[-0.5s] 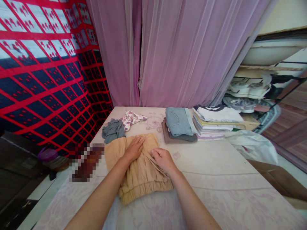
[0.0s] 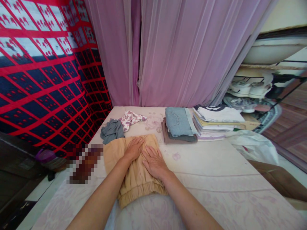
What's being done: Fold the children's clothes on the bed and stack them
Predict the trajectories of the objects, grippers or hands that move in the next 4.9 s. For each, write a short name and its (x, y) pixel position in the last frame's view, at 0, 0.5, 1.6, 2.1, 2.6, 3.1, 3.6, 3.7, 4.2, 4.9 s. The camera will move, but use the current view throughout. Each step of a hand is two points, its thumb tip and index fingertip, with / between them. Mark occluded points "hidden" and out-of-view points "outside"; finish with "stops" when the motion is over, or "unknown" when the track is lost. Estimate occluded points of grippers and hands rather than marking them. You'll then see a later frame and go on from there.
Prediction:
tan shorts: (138, 168) (133, 165) (141, 164) (141, 166) (143, 167) (144, 165) (144, 169) (146, 175) (146, 158) (147, 156)
left hand: (141, 145)/(144, 140) (109, 162)/(104, 154) (138, 148)/(137, 142) (134, 157)/(140, 155) (140, 162)/(145, 155) (142, 166)/(150, 158) (144, 175)/(152, 166) (145, 181)/(153, 172) (120, 147)/(131, 146) (133, 147)/(130, 138)
right hand: (143, 161)/(141, 151) (144, 161)/(142, 151) (143, 162)/(143, 152) (145, 154)/(143, 153) (144, 150)/(139, 146) (166, 162)/(156, 157) (166, 188)/(153, 184) (167, 192)/(157, 190) (162, 150)/(158, 155) (162, 147)/(164, 140)

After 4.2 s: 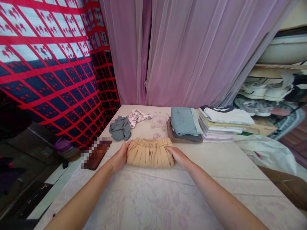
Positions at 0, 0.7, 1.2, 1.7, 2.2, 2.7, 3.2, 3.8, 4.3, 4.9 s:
tan shorts: (150, 153) (151, 152) (149, 153) (149, 151) (151, 147) (190, 113) (188, 119) (184, 120) (189, 118) (187, 117)
left hand: (127, 141)/(137, 141) (138, 143)/(136, 134) (147, 148)/(146, 141) (137, 142)/(131, 144) (140, 130)/(140, 130) (186, 96)/(184, 88) (193, 109)/(189, 104) (194, 118)/(190, 112) (189, 107)/(187, 105) (136, 124)/(134, 122)
right hand: (165, 147)/(161, 152) (166, 145)/(168, 138) (154, 149)/(154, 142) (163, 145)/(167, 146) (169, 147)/(170, 142) (195, 122)/(201, 119) (192, 125)/(199, 124) (201, 142)/(196, 142) (202, 142)/(197, 142) (198, 142)/(194, 142)

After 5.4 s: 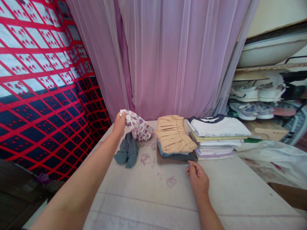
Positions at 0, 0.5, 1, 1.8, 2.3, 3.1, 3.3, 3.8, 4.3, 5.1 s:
white heart-print shorts: (138, 126) (133, 162) (132, 180) (105, 203) (125, 196) (129, 198) (128, 198) (142, 222) (147, 221) (148, 221)
left hand: (125, 111)/(126, 112) (116, 142)/(121, 144) (121, 179)/(125, 173) (87, 163)/(99, 152) outside/(128, 222) outside/(113, 221) outside/(120, 229) (111, 185)/(116, 179) (134, 171)/(132, 171) (135, 170)/(136, 159)
right hand: (190, 164)/(188, 163) (190, 164)/(187, 163) (176, 182)/(174, 173) (140, 167)/(139, 167) (169, 213)/(158, 202) outside/(154, 229) outside (170, 180)/(169, 175) (176, 170)/(178, 171) (185, 169)/(186, 163)

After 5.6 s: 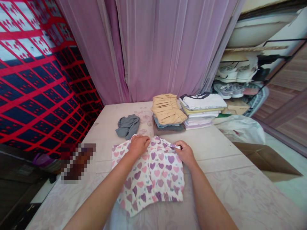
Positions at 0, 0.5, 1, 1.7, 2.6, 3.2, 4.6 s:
left hand: (150, 142)/(150, 142) (155, 141)/(156, 140) (151, 144)/(156, 144) (151, 133)/(152, 131) (165, 166)/(163, 152) (113, 152)/(111, 148) (142, 138)/(145, 133)
right hand: (174, 147)/(174, 147) (175, 148)/(174, 147) (179, 147)/(175, 146) (181, 139)/(180, 135) (183, 150)/(182, 148) (164, 166)/(161, 165) (166, 186)/(161, 186)

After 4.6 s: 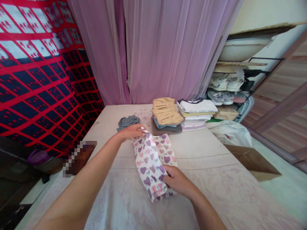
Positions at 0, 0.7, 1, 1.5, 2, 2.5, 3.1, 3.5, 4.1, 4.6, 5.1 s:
white heart-print shorts: (153, 164) (159, 166) (161, 166) (163, 167) (160, 171) (160, 175) (157, 160) (145, 113) (153, 155) (156, 157) (155, 163)
left hand: (144, 135)/(146, 131) (146, 135)/(144, 132) (151, 140)/(149, 134) (145, 150)/(153, 142) (138, 154)/(146, 145) (139, 153)/(149, 141) (133, 128)/(135, 128) (133, 128)/(139, 122) (172, 177)/(177, 170) (135, 147)/(131, 145) (131, 159)/(126, 152)
right hand: (165, 178)/(160, 179) (167, 137)/(168, 138) (167, 138)/(166, 138) (177, 143)/(174, 138) (177, 144)/(173, 140) (172, 152)/(166, 152) (175, 123)/(172, 120) (170, 109)/(164, 108) (176, 154)/(179, 149) (177, 160)/(181, 147) (180, 156)/(176, 147)

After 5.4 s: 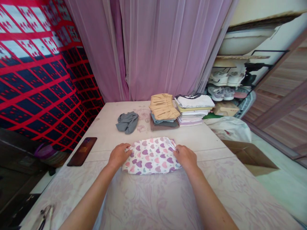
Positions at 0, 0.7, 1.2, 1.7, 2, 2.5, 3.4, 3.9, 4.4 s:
left hand: (130, 151)/(131, 148) (143, 153)/(147, 148) (155, 161)/(157, 152) (156, 163)/(156, 151) (156, 164)/(156, 151) (165, 167)/(165, 158) (167, 172)/(162, 152) (169, 176)/(166, 156) (173, 179)/(167, 156)
right hand: (175, 150)/(175, 151) (178, 151)/(177, 150) (175, 169)/(174, 173) (165, 175)/(163, 171) (168, 181)/(164, 178) (170, 183)/(165, 182) (173, 157)/(171, 154) (178, 152)/(177, 147) (168, 149)/(173, 134)

